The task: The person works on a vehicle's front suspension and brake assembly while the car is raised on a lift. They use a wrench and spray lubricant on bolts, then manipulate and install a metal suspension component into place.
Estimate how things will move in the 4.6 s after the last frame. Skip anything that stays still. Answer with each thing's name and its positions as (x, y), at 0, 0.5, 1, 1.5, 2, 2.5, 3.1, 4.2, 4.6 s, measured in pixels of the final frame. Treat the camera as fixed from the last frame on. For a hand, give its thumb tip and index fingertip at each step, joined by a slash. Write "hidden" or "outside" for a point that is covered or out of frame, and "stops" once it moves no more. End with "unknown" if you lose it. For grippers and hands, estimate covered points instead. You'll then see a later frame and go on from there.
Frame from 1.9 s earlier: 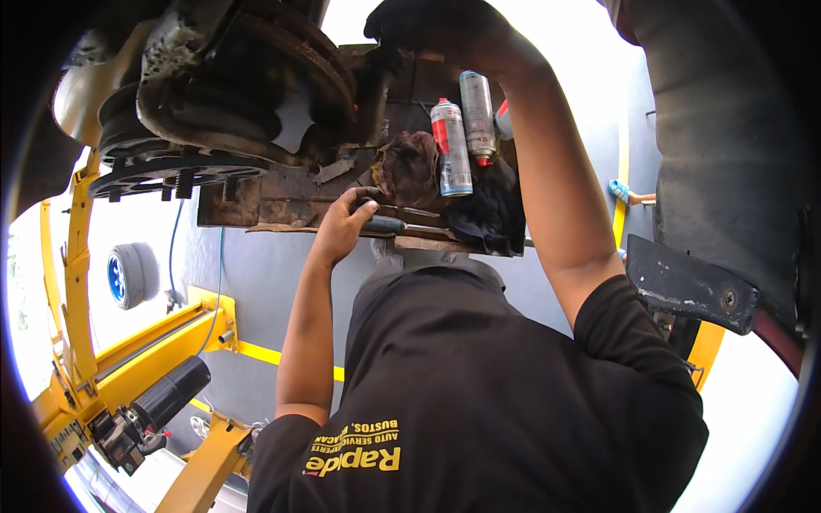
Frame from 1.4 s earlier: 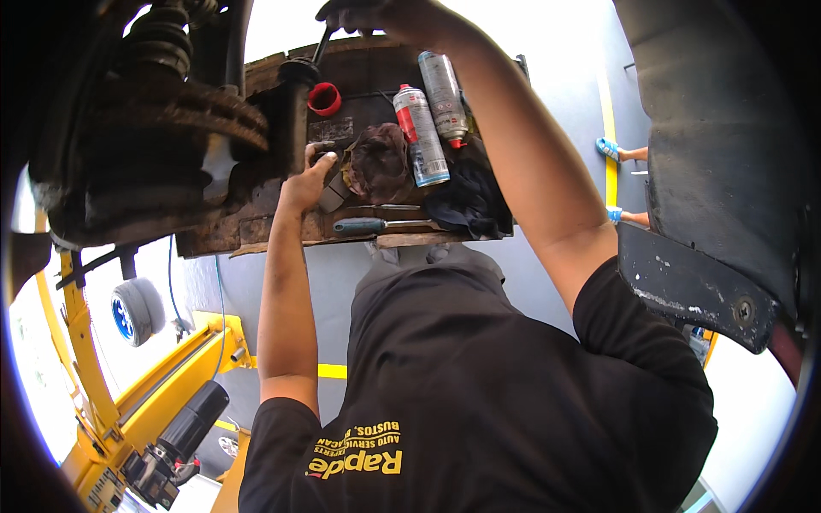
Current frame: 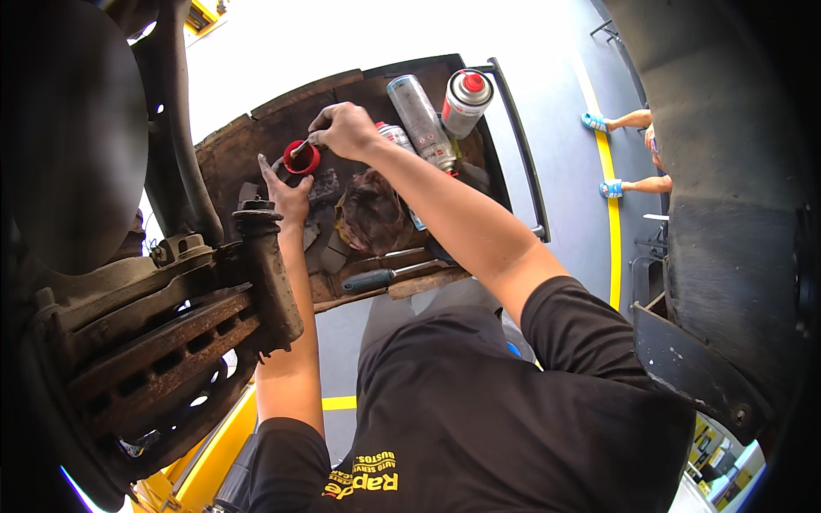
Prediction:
metal caliper slide pin: (301, 147) (286, 132) (308, 203) (309, 203) (335, 161) (388, 156) (388, 156) (315, 190) (319, 224)
left hand: (309, 175)/(259, 155) (301, 227)/(259, 211) (318, 231)/(286, 202) (263, 220)/(273, 196) (280, 198)/(313, 169) (348, 167)/(321, 147) (344, 166)/(330, 154) (367, 224)/(357, 196) (373, 215)/(365, 188)
right hand: (312, 138)/(316, 133) (342, 145)/(341, 115) (353, 240)/(375, 206) (357, 240)/(381, 207) (380, 198)/(408, 168) (424, 180)/(451, 166) (428, 172)/(445, 168) (366, 240)/(372, 189) (371, 262)/(371, 219)

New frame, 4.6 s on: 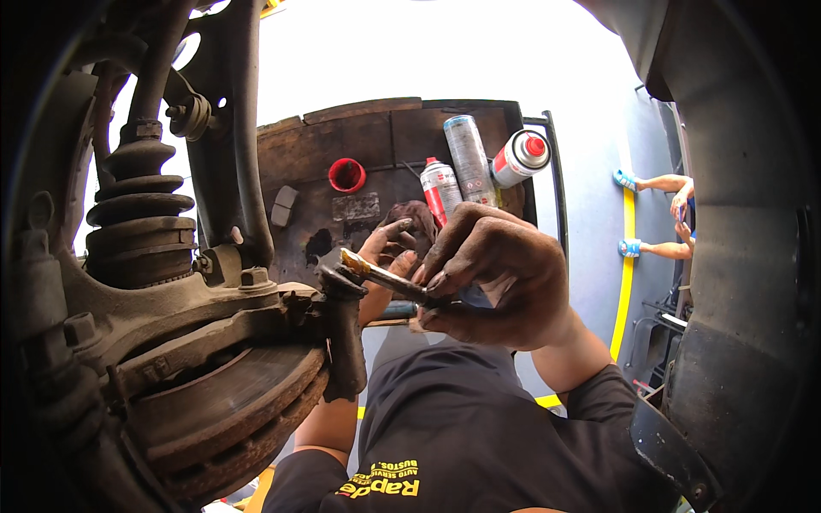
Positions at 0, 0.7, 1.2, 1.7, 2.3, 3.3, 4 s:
metal caliper slide pin: (387, 278) (347, 233) (325, 237) (339, 219) (361, 186) (337, 241) hidden
left hand: (414, 254)/(409, 223) (422, 268)/(416, 237) (421, 279)/(416, 248) (408, 370)/(407, 312) (345, 262)/(382, 231) (398, 453)/(411, 380) (395, 472)/(408, 419)
right hand: (428, 320)/(442, 289) (367, 192)/(335, 186) (299, 210)/(325, 210) (342, 192)/(311, 192) (372, 126)/(337, 130) (317, 224)/(317, 232) (354, 206)/(300, 198)

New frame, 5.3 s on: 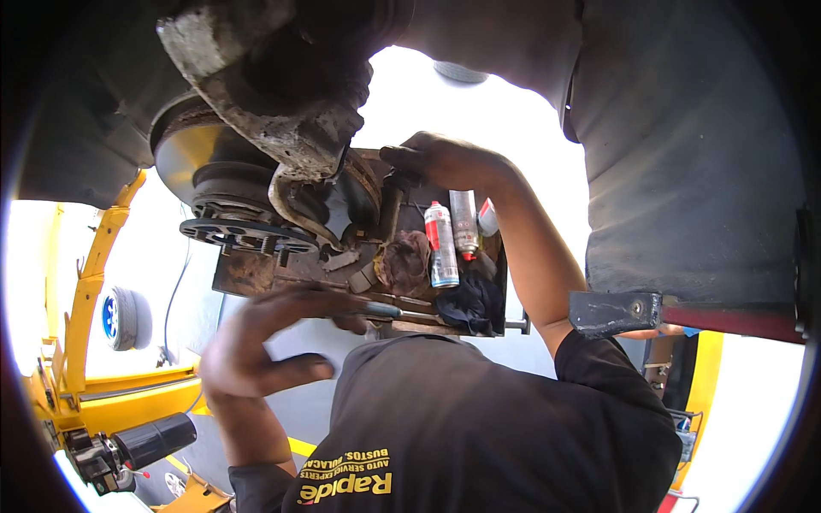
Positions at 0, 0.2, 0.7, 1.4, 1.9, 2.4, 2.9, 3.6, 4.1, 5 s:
metal caliper slide pin: (400, 174) (398, 151) hidden hidden hidden hidden hidden hidden hidden hidden
grey metal brake caliper: (272, 80) (272, 80) (270, 61) (276, 64) (289, 62) (297, 68) (311, 79) (311, 104) (319, 105) (312, 105)
left hand: (334, 382)/(353, 297) (159, 281)/(166, 193) (106, 71)/(106, 38) unknown
right hand: (383, 154)/(402, 172) (391, 124)/(398, 156) (369, 125)/(339, 111) (349, 135)/(324, 115) (357, 135)/(342, 132) (348, 169)/(333, 142) (347, 162)/(327, 147) (347, 142)/(319, 121) (343, 147)/(321, 139) (342, 150)/(328, 142)

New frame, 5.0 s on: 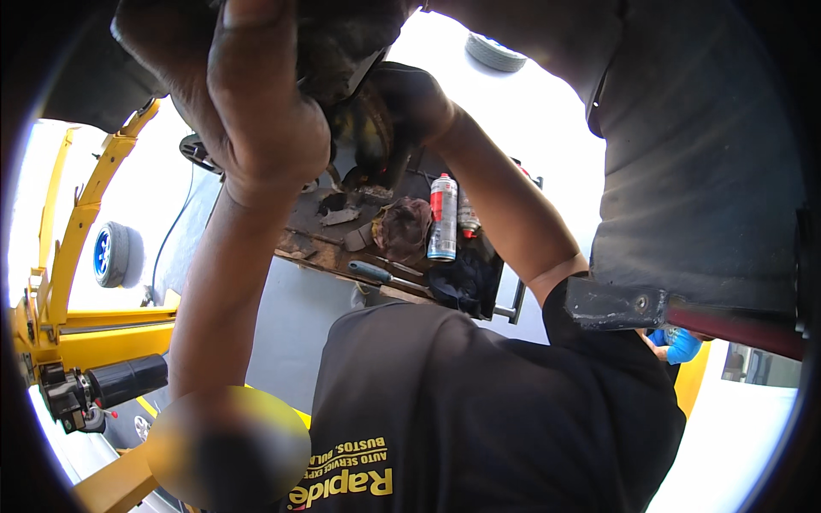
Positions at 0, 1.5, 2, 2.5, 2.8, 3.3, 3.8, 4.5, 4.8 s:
grey metal brake caliper: (340, 45) outside (365, 8) outside (530, 80) outside outside outside (513, 86)
right hand: (361, 99)/(348, 90) outside outside outside outside outside outside outside outside

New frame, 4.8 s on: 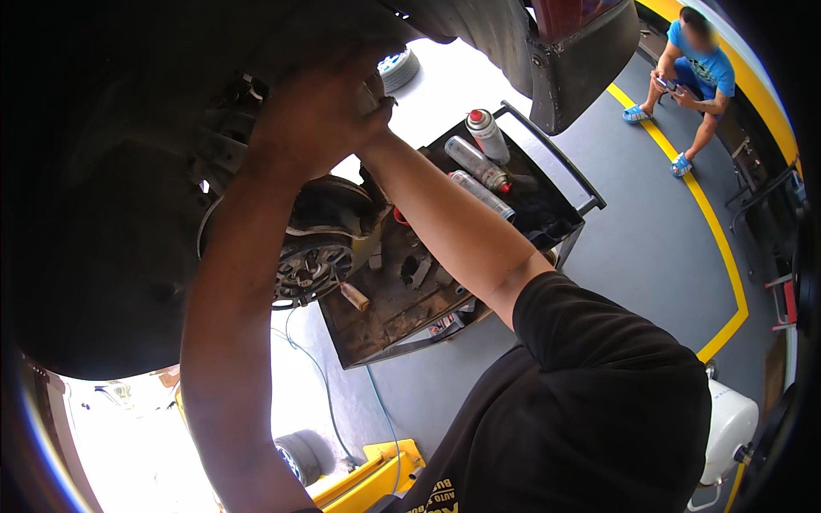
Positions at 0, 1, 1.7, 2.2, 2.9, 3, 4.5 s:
grey metal brake caliper: (368, 92) (295, 132) (345, 31) (352, 87) (341, 66) (343, 66) (364, 74)
left hand: (341, 89)/(329, 54) (316, 76)/(298, 43) (398, 30)/outside (438, 152)/(380, 131) (295, 101)/(294, 106) (292, 102)/(290, 106) (443, 278)/(437, 261)
right hand: (306, 48)/(275, 47) (281, 60)/(269, 59) (302, 54)/(290, 56) (321, 96)/(306, 98) (365, 22)/(311, 31) (362, 21)/(309, 31) (321, 107)/(317, 88)

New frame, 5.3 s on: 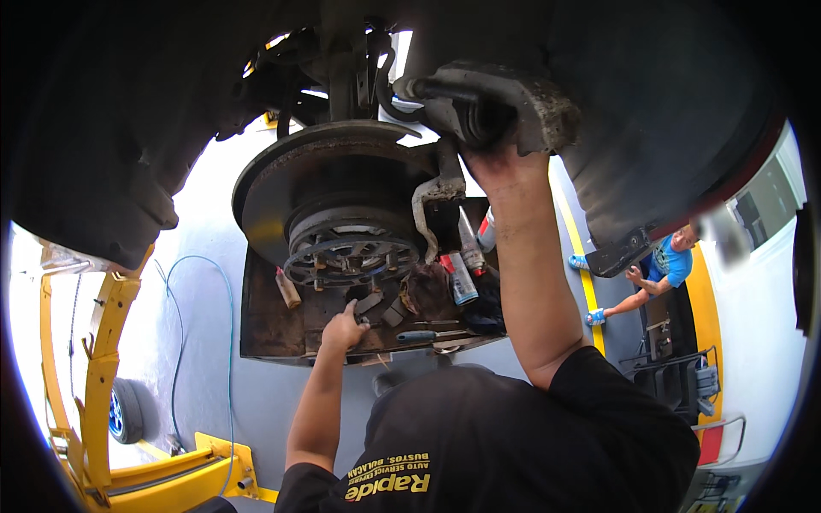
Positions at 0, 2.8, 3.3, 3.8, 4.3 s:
grey metal brake caliper: (498, 105) hidden hidden (322, 79) (348, 111)
right hand: (526, 81)/(481, 64) (399, 299)/(399, 294) (388, 280)/(387, 277) (488, 277)/(495, 271) (501, 261)/(502, 252)

